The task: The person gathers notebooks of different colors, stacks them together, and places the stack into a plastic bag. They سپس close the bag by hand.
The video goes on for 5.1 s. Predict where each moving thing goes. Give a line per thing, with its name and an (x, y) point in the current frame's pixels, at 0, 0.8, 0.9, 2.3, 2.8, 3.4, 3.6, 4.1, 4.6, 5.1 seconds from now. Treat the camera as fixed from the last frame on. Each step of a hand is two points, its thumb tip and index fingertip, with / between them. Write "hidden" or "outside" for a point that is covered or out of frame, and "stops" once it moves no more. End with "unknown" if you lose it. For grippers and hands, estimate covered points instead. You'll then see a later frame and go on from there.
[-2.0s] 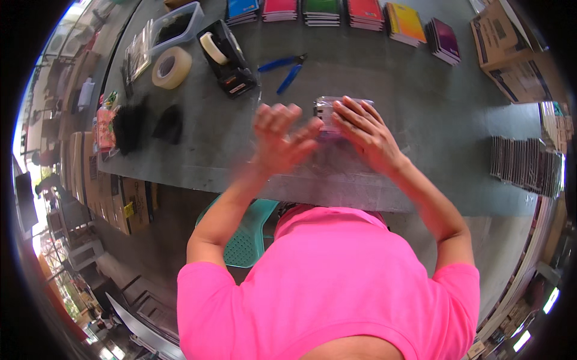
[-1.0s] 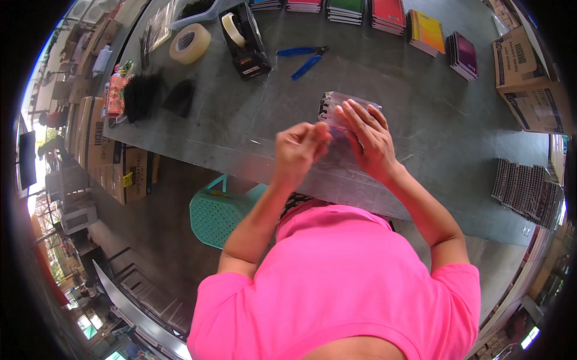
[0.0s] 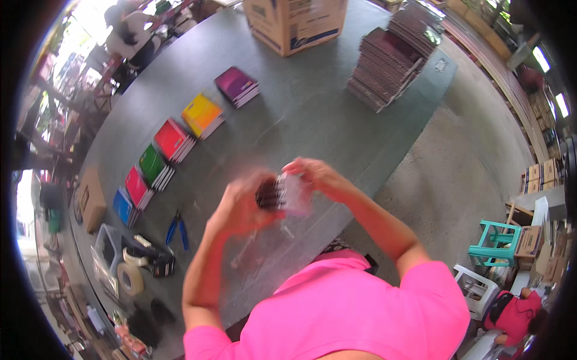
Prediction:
plastic-wrapped notebook pack: (285, 194) (416, 34) stops
blue spiral notebook: (123, 205) (123, 205) (123, 205) (205, 202) (209, 218) (210, 220) (212, 216) (224, 227) (220, 227) (226, 222)
pink spiral notebook: (136, 186) (136, 186) (136, 186) (133, 182) (194, 197) (201, 201) (204, 198) (220, 202) hidden hidden
pink spiral notebook: hidden hidden hidden hidden (132, 187) (137, 185) (132, 182) (197, 200) (187, 183) (205, 206)
green spiral notebook: (152, 163) (152, 163) (152, 163) (152, 163) (152, 163) (152, 163) (152, 163) (153, 160) (214, 200) hidden
green spiral notebook: hidden hidden hidden hidden hidden hidden hidden hidden (149, 164) (224, 194)
left hand: (279, 211)/(274, 176) (274, 138)/(273, 116) (220, 144)/(215, 130) (149, 184)/(139, 179) (181, 202)/(175, 193) (148, 198)/(140, 189) (138, 196)/(136, 189) (165, 170)/(159, 165) (170, 175)/(159, 164) (206, 162)/(194, 158)
right hand: (298, 162)/(288, 167) (362, 126)/(357, 124) (358, 130)/(354, 127) (190, 195)/(190, 198) (193, 190)/(194, 193) (203, 194)/(203, 195) (205, 187)/(204, 191) (202, 196)/(207, 194) (211, 191)/(211, 193) (222, 191)/(221, 189)

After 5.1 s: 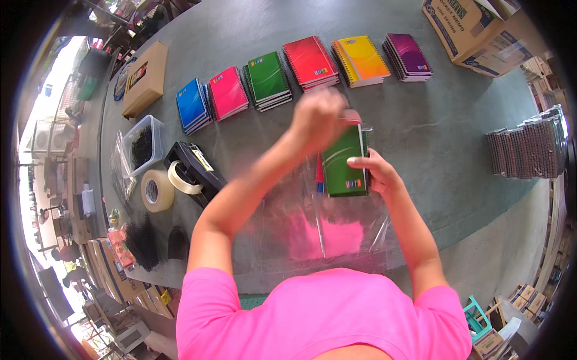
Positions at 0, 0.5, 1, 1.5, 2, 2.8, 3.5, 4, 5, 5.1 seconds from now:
blue spiral notebook: (320, 187) (332, 200) (342, 200) (350, 197) (370, 182) hidden hidden hidden hidden hidden
pink spiral notebook: (321, 166) (346, 134) (360, 132) (356, 171) (385, 151) (388, 133) (409, 129) (424, 126) hidden hidden
green spiral notebook: (344, 162) (355, 171) (365, 149) (362, 185) (395, 147) (377, 184) (399, 160) (413, 143) hidden hidden
red spiral notebook: (309, 59) (303, 56) (376, 193) (386, 212) (398, 211) (400, 216) (413, 206) (415, 204) (421, 215) hidden
red spiral notebook: hidden hidden (313, 60) (394, 172) (405, 176) (391, 187) (401, 171) (405, 170) (406, 183) hidden
yellow spiral notebook: (361, 58) (361, 58) (361, 58) (361, 58) (401, 88) (411, 183) (419, 174) (423, 171) (421, 205) hidden
yellow spiral notebook: hidden hidden hidden hidden (364, 59) (364, 59) (420, 126) (389, 117) (432, 165) (451, 150)
purple spiral notebook: (408, 54) (408, 54) (408, 54) (408, 54) (408, 54) (408, 54) (408, 54) (408, 54) (459, 89) (454, 186)
left hand: (348, 117)/(335, 104) (318, 69)/(307, 51) (348, 118)/(365, 111) (357, 135)/(376, 136) (392, 114)/(393, 110) (437, 147)/(419, 129) (442, 139)/(430, 125) (385, 141)/(399, 119) (434, 84)/(443, 79) (428, 143)/(447, 146)
right hand: (350, 161)/(340, 152) (364, 174)/(352, 160) (382, 163)/(363, 158) (394, 160)/(378, 152) (423, 158)/(405, 151) (425, 160)/(406, 150) (428, 165)/(416, 153) (434, 166)/(420, 156) (447, 159)/(424, 154) (461, 158)/(432, 151)

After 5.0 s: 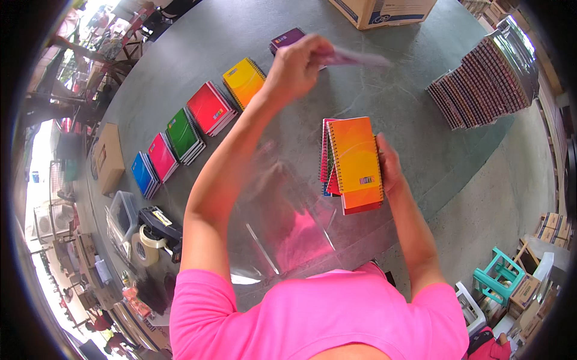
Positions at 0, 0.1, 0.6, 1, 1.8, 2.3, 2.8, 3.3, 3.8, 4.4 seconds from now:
yellow spiral notebook: (354, 154) (362, 133) hidden hidden hidden hidden hidden hidden hidden hidden
purple spiral notebook: (350, 58) (368, 175) (270, 218) hidden hidden hidden hidden hidden hidden hidden
stack of assorted spiral notebooks: hidden hidden (271, 247) (243, 251) (246, 249) (261, 248) (246, 233) (249, 225) stops
clear plastic wrap: (287, 220) (287, 220) (287, 220) (287, 220) (287, 220) (287, 220) (287, 220) (287, 220) (287, 220) (274, 216)
left hand: (318, 70)/(325, 59) (323, 140)/(344, 135) (270, 253)/(244, 230) (263, 259)/(221, 228) (260, 261)/(231, 235) (270, 250)/(244, 234) (263, 251)/(242, 226) (259, 238)/(248, 227) (242, 238)/(231, 232) (241, 263)/(235, 258)
right hand: (376, 138)/(351, 143) (386, 133)/(350, 140) (270, 211)/(259, 184) (263, 263)/(251, 201) (259, 264)/(246, 222) (268, 247)/(262, 222) (251, 239)/(260, 208) (248, 220)/(274, 206) (269, 210)/(282, 193) (296, 208)/(306, 201)

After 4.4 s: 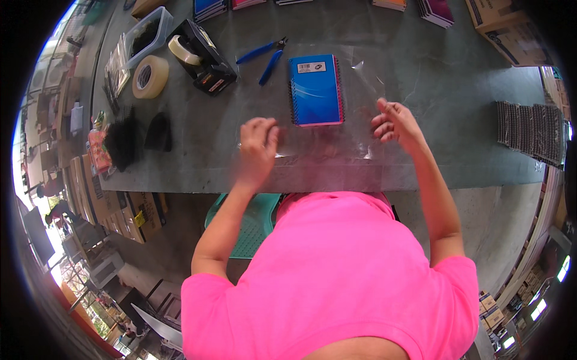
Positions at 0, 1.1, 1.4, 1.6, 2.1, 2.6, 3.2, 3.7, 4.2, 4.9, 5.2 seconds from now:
clear plastic wrap: (320, 108) (319, 101) (314, 99) (317, 96) (312, 91) (314, 85) (310, 88) (315, 100) (315, 98) (325, 95) (325, 94)
left hand: (277, 127)/(272, 118) (316, 66)/(292, 53) (325, 74)/(294, 53) (343, 71)/(309, 33) (277, 70)/(274, 64) (339, 56)/(348, 46) (281, 66)/(278, 60) (297, 105)/(285, 96) (279, 103)/(276, 107) (325, 115)/(319, 107) (315, 125)/(320, 115)
right hand: (374, 102)/(375, 107) (352, 93)/(363, 103) (320, 98)/(327, 98) (329, 113)/(328, 99) (315, 119)/(319, 90) (318, 116)/(318, 91) (316, 117)/(318, 91) (312, 116)/(315, 89) (319, 113)/(311, 84) (325, 107)/(304, 82) (324, 112)/(313, 90)

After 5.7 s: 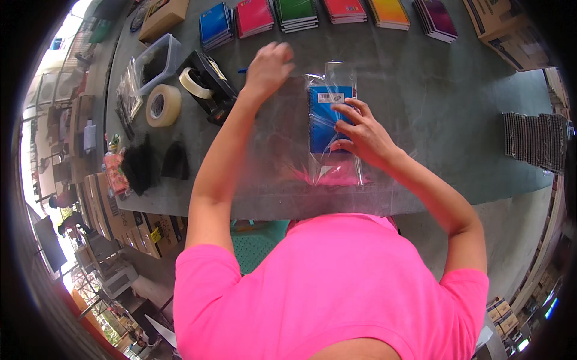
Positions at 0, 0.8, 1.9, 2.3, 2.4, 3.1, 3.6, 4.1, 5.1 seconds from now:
stack of assorted spiral notebooks: (331, 119) (330, 118) (329, 120) (330, 120) (329, 119) (331, 120) (347, 116) (324, 121) (353, 117)
clear plastic wrap: (333, 126) (331, 126) (330, 128) (330, 128) (329, 129) (332, 129) (347, 125) (324, 126) (353, 124)
blue-handled cutters: (245, 70) (274, 76) (272, 88) stops
left hand: (290, 70)/(285, 62) (284, 82)/(274, 81) (317, 114)/(307, 116) (308, 104)/(302, 116) (303, 107)/(297, 119) (343, 117)/(323, 104) (327, 143)/(306, 97) (299, 144)/(314, 133) (336, 136)/(340, 113)
right hand: (334, 146)/(338, 129) (342, 132)/(339, 115) (342, 127)/(329, 91) (332, 107)/(323, 92) (330, 110)/(321, 93) (336, 125)/(334, 76) (356, 145)/(368, 95) (330, 131)/(321, 100) (363, 145)/(391, 116)

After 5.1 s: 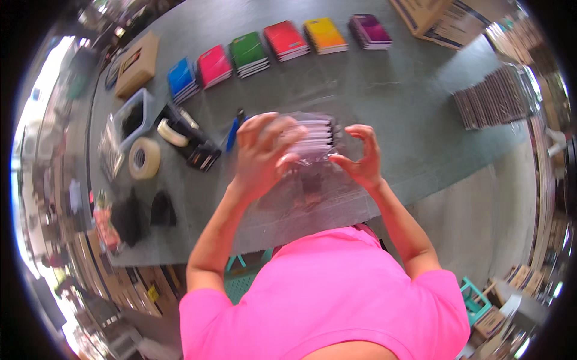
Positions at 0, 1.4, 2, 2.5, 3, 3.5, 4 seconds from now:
stack of assorted spiral notebooks: (308, 137) (307, 141) (306, 143) (295, 143) (290, 141) (302, 146) (301, 144)
clear plastic wrap: (310, 142) (307, 142) (306, 147) (294, 145) (289, 143) (300, 150) (299, 147)
left hand: (298, 156)/(295, 134) (301, 153)/(302, 126) (295, 159)/(301, 138) (286, 159)/(292, 152) (278, 159)/(281, 150) (184, 143)/(187, 153) (196, 182)/(193, 185)
right hand: (325, 160)/(342, 127) (322, 151)/(319, 130) (319, 154)/(307, 139) (300, 160)/(291, 148) (303, 159)/(292, 151) (314, 150)/(306, 145) (313, 149)/(303, 126)

